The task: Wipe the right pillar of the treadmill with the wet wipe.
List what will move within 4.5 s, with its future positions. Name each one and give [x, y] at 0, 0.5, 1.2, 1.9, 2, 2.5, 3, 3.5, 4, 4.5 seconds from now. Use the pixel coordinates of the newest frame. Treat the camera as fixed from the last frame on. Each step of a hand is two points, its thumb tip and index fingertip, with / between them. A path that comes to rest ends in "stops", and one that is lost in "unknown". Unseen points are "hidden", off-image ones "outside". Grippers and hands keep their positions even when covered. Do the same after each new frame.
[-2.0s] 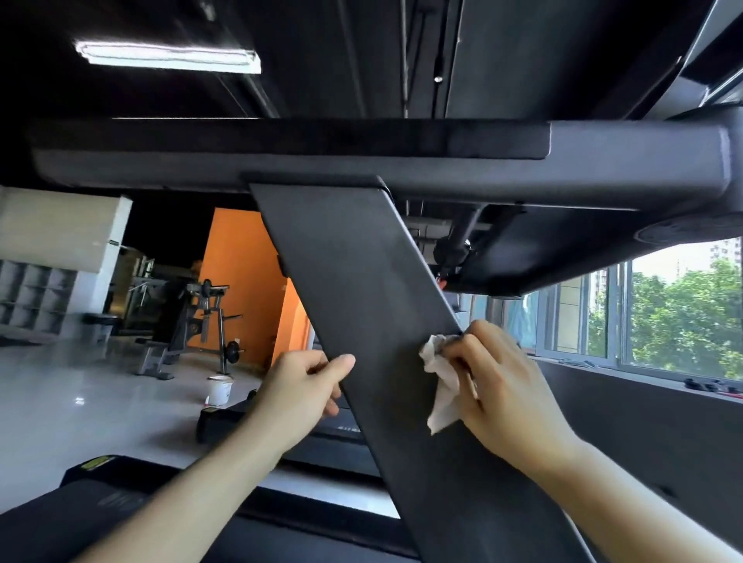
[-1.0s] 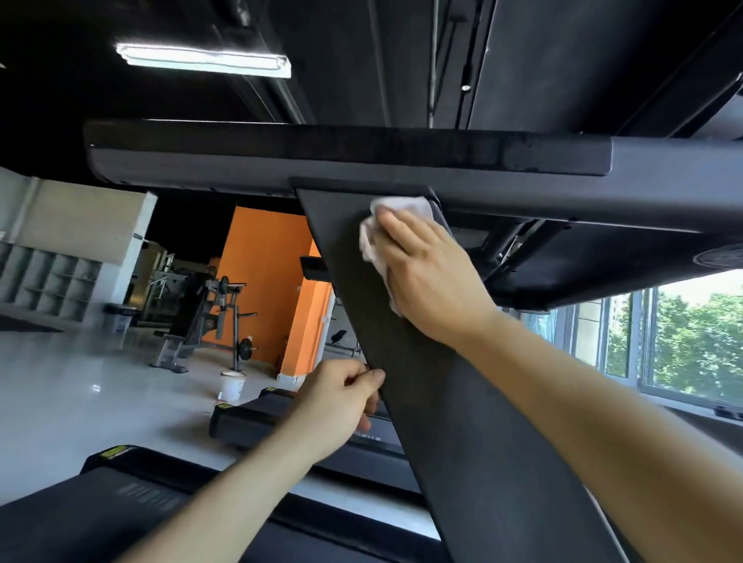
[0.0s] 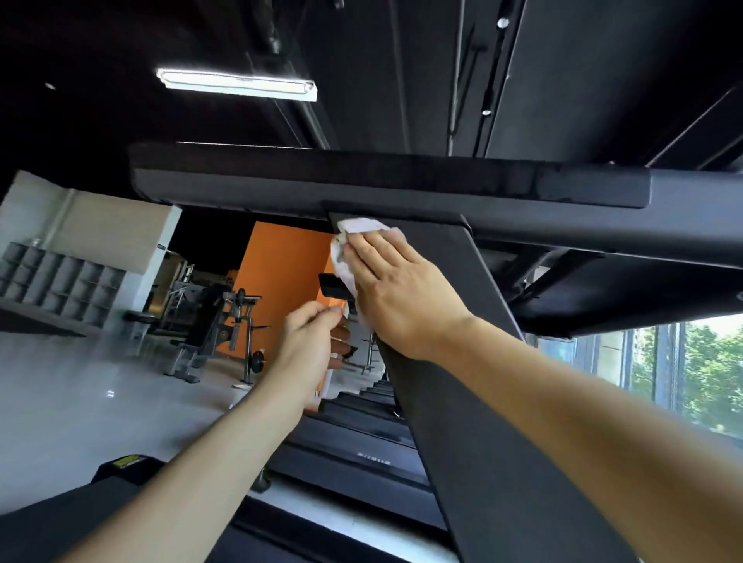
white wet wipe: [353, 244] [328, 227] [423, 454] [463, 244] [463, 227] [494, 310] [591, 506] outside outside outside
left hand: [339, 308]/[347, 320] [321, 269]/[328, 273] [401, 390]/[394, 400] [477, 369]/[426, 272] [477, 366]/[426, 270] [471, 363]/[426, 275] [544, 525]/[502, 352] outside/[568, 506] outside outside
right hand: [360, 286]/[360, 249] [339, 261]/[334, 221] [449, 493]/[424, 444] [475, 246]/[459, 257] [466, 228]/[442, 238] [496, 334]/[496, 321] [587, 514]/[597, 487] outside outside outside

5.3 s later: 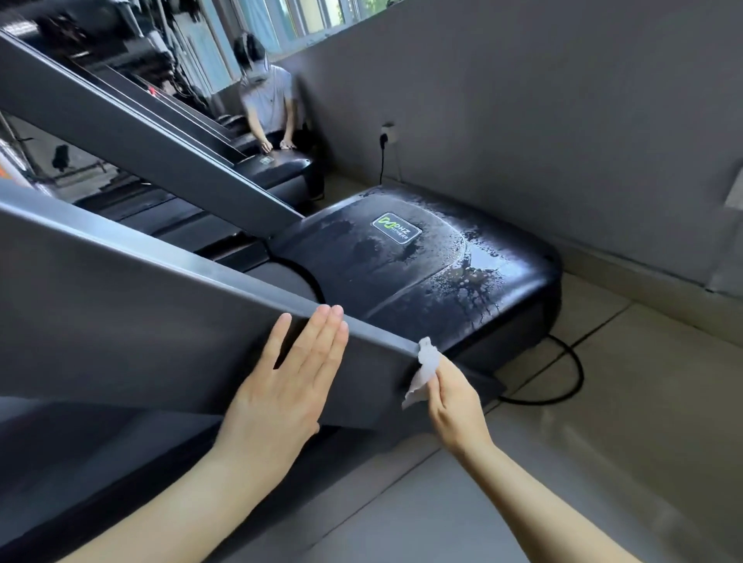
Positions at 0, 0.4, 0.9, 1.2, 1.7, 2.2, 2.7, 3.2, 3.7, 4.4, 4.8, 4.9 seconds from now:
white wet wipe: [423, 369] [476, 369] [459, 409] [451, 430] [404, 441] [350, 454] [355, 463] [298, 434] [232, 401] [59, 425] outside outside
left hand: [303, 421]/[324, 315] [327, 391]/[366, 319] [335, 382]/[370, 314] [354, 372]/[377, 319] [343, 385]/[368, 350] [362, 482]/[352, 474] [343, 459]/[347, 466] [347, 425]/[347, 425] [283, 436]/[256, 390] [83, 454]/[96, 371] outside/[23, 346] outside
right hand: [433, 365]/[416, 349] [473, 382]/[465, 388] unknown

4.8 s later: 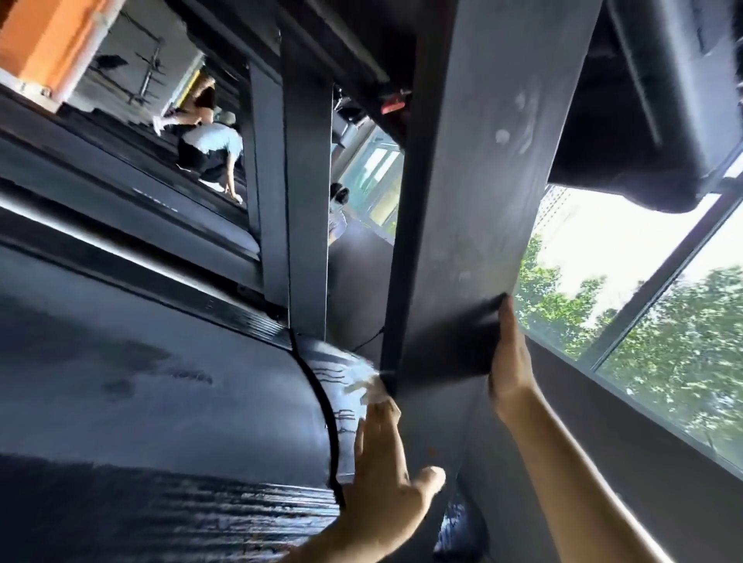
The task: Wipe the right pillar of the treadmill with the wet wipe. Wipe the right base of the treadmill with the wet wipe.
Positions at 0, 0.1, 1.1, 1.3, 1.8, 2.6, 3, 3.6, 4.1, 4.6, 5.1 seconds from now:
white wet wipe: [369, 388] [373, 368] [409, 125] [421, 7] outside outside outside [584, 94] [557, 341] [512, 454] [490, 562]
left hand: [442, 461]/[388, 394] [450, 432]/[400, 366] [509, 213]/[462, 153] [522, 127]/[474, 71] outside outside outside [578, 77]/[555, 101] [570, 318]/[572, 313] [475, 464]/[460, 429] [449, 491]/[440, 474]
right hand: [504, 298]/[464, 311] [503, 295]/[465, 316] [547, 112]/[493, 154] [549, 125]/[500, 156] [548, 120]/[501, 157] [542, 108]/[500, 149] [555, 99]/[490, 138] [557, 178]/[541, 167] [565, 330]/[557, 318] [519, 461]/[513, 457] outside/[486, 559]

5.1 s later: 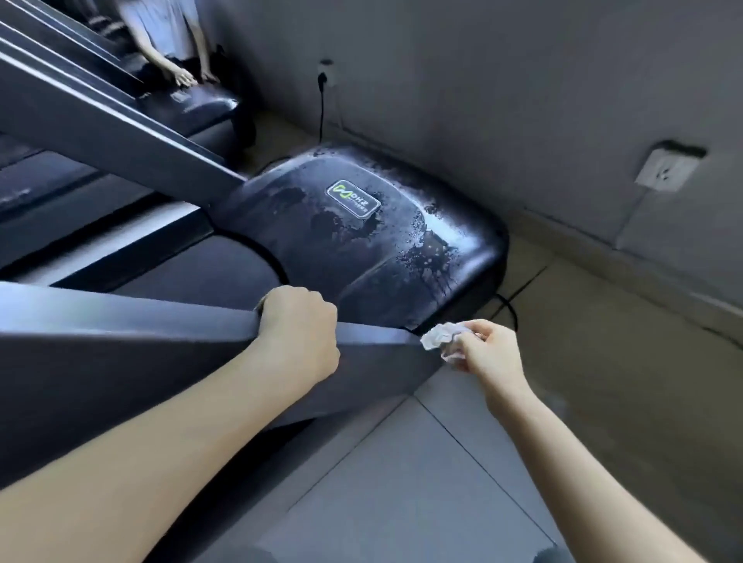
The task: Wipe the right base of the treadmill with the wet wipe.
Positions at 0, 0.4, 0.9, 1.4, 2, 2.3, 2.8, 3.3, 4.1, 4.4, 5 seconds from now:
white wet wipe: [447, 340] [420, 302] [401, 290] [344, 366] [375, 331] [346, 344] [309, 350] [344, 329] [342, 335] [442, 253] [456, 233]
left hand: [334, 338]/[310, 331] [325, 346]/[312, 337] [375, 318]/[361, 318] [360, 334]/[356, 339] [374, 316]/[359, 330] [387, 332]/[364, 329] [372, 337]/[405, 361] [370, 335]/[392, 347] [373, 341]/[400, 358] [404, 331]/[418, 336] [417, 306]/[430, 313]
right hand: [450, 339]/[442, 340] [436, 302]/[427, 303] [429, 287]/[423, 286] [354, 350]/[343, 354] [382, 320]/[368, 325] [367, 329]/[348, 345] [328, 350]/[302, 352] [370, 327]/[338, 333] [363, 341]/[333, 340] [463, 259]/[434, 256] [474, 245]/[447, 233]

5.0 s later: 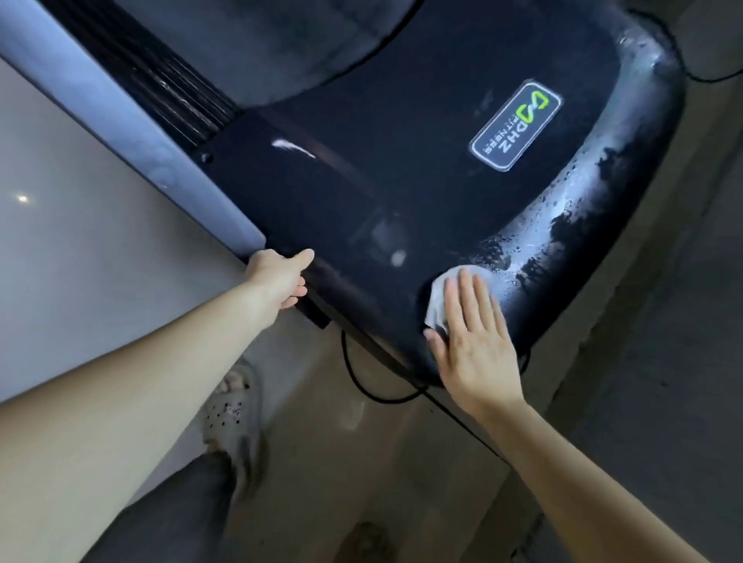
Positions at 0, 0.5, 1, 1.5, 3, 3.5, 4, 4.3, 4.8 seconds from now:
white wet wipe: [457, 296] [344, 238] [475, 347] [436, 343] [370, 355] [318, 307] [328, 317] [376, 356] [371, 344]
left hand: [310, 246]/[302, 266] [308, 250]/[303, 272] [314, 244]/[289, 250] [304, 252]/[291, 271] [298, 280]/[290, 286] [299, 288]/[290, 293] [312, 301]/[297, 309] [333, 341]/[334, 348] [357, 348]/[375, 346]
right hand: [434, 327]/[459, 282] [312, 273]/[336, 225] [426, 365]/[474, 331] [414, 375]/[431, 332] [382, 379]/[361, 353] [344, 347]/[317, 323] [337, 351]/[319, 322] [383, 389]/[378, 354] [384, 382]/[374, 360]

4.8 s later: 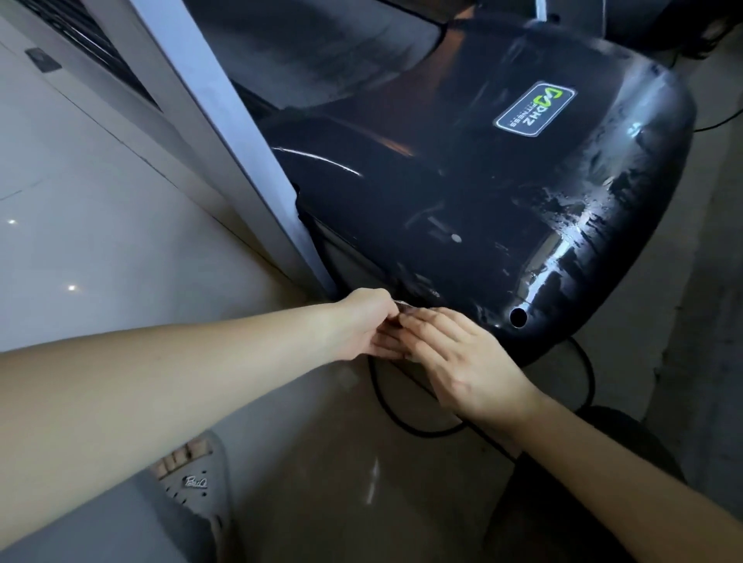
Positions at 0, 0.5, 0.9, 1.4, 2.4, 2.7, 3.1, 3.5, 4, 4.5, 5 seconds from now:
white wet wipe: [404, 310] [384, 327] [373, 308] [403, 334] [488, 354] [489, 362] [517, 351] [524, 331] [557, 267] [567, 226] [533, 189]
left hand: [387, 322]/[408, 323] [394, 326]/[404, 328] [383, 298]/[371, 316] [392, 310]/[422, 314] [429, 290]/[497, 318] [460, 273]/[514, 319] [520, 309]/[544, 357] [529, 306]/[523, 361] [469, 252]/[454, 259] [466, 243]/[451, 258] [468, 236]/[452, 255]
right hand: [423, 344]/[408, 322] [512, 282]/[510, 258] [507, 284]/[505, 260] [515, 281]/[504, 259] [599, 295]/[579, 275] [600, 294]/[581, 273] [554, 354]/[563, 352] [534, 329]/[545, 347] [572, 291]/[566, 287] [528, 252]/[555, 237] [518, 207]/[520, 209]

